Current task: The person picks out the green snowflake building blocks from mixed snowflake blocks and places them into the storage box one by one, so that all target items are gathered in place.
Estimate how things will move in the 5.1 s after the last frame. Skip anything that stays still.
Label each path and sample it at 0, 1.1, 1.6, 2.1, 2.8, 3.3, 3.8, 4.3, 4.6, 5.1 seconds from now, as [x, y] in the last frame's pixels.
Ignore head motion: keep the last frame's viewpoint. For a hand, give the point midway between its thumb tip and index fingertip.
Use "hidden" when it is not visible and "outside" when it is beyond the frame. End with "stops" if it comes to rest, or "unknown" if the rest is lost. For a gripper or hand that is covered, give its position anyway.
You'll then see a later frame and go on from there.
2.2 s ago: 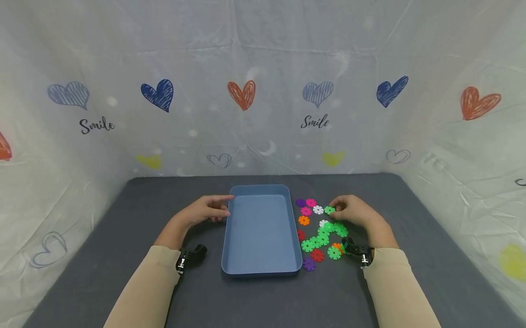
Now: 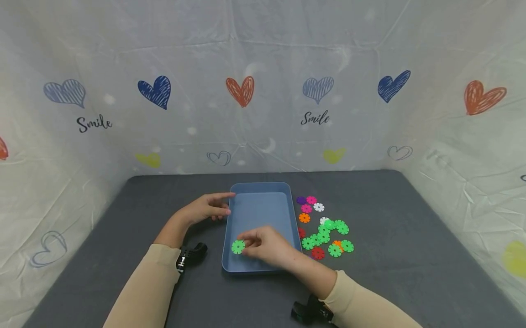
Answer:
green snowflake block: [238, 247] [236, 265] stops
green snowflake block: [329, 224] [329, 224] [329, 224] [329, 224] [327, 221] [326, 223] [327, 225] [325, 218] [321, 207] [290, 197]
right hand: [237, 247] [246, 239] [285, 212] [319, 218] [326, 224] [325, 222] [330, 228] [324, 223] [319, 209] [286, 198]

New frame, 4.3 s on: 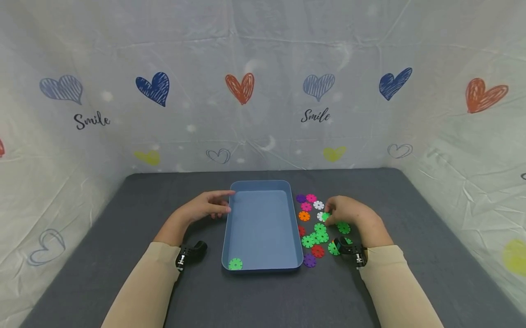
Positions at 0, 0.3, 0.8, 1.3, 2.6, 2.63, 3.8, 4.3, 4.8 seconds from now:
green snowflake block: [325, 217] [321, 205] [291, 195] [254, 209] [237, 248] stops
green snowflake block: [307, 241] [307, 241] [307, 241] [307, 241] [307, 241] [307, 241] [306, 241] [305, 224] [292, 199]
right hand: [324, 222] [319, 208] [287, 197] [250, 209] [242, 236] [244, 233] [307, 243] [309, 226] [290, 198]

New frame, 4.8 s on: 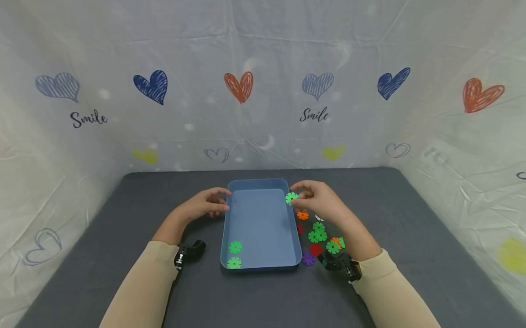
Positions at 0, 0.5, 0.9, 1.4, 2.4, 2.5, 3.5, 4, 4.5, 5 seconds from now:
green snowflake block: [291, 198] [251, 204] [238, 223] [240, 231] stops
green snowflake block: [339, 223] [339, 223] [339, 223] [339, 223] [339, 223] [339, 223] [339, 223] [333, 216] [330, 208] [314, 185]
right hand: [288, 197] [250, 203] [236, 222] [236, 229] [263, 206] [269, 203] [334, 219] [330, 216] [329, 210] [312, 188]

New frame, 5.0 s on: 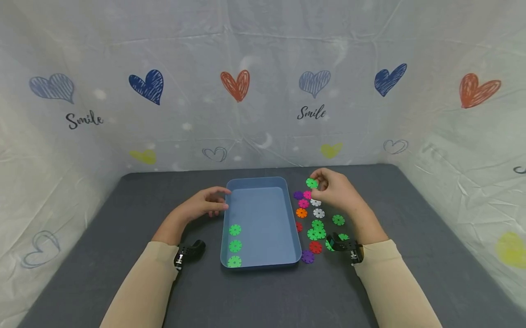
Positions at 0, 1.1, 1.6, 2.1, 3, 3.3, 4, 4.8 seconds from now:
green snowflake block: [311, 183] [238, 205] [235, 218] stops
green snowflake block: [339, 220] [339, 220] [339, 220] [339, 220] [339, 220] [339, 220] [333, 209] [273, 176]
right hand: [310, 186] [236, 204] [233, 216] [234, 216] [313, 193] [330, 215] [331, 209] [275, 174]

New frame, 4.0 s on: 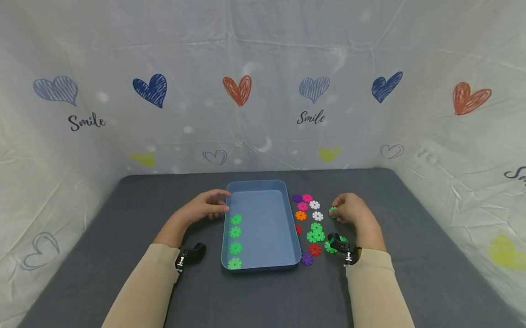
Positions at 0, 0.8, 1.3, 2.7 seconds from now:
green snowflake block: [333, 211] [274, 178] [245, 194] [237, 207]
right hand: [330, 211] [276, 176] [245, 191] unknown

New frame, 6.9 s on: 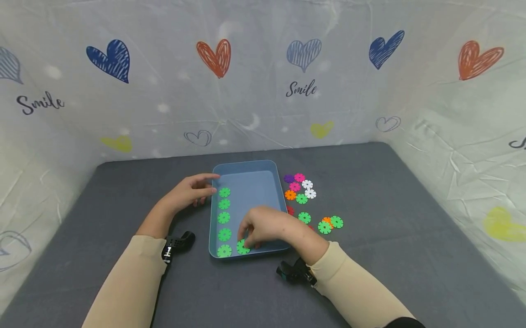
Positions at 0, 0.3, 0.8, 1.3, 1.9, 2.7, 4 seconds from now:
green snowflake block: [302, 199] [302, 199] [302, 199] [299, 196] [289, 177] [239, 221] [242, 230]
right hand: [241, 246] [249, 222] [290, 194] [299, 197] [287, 180] [238, 223] [297, 211]

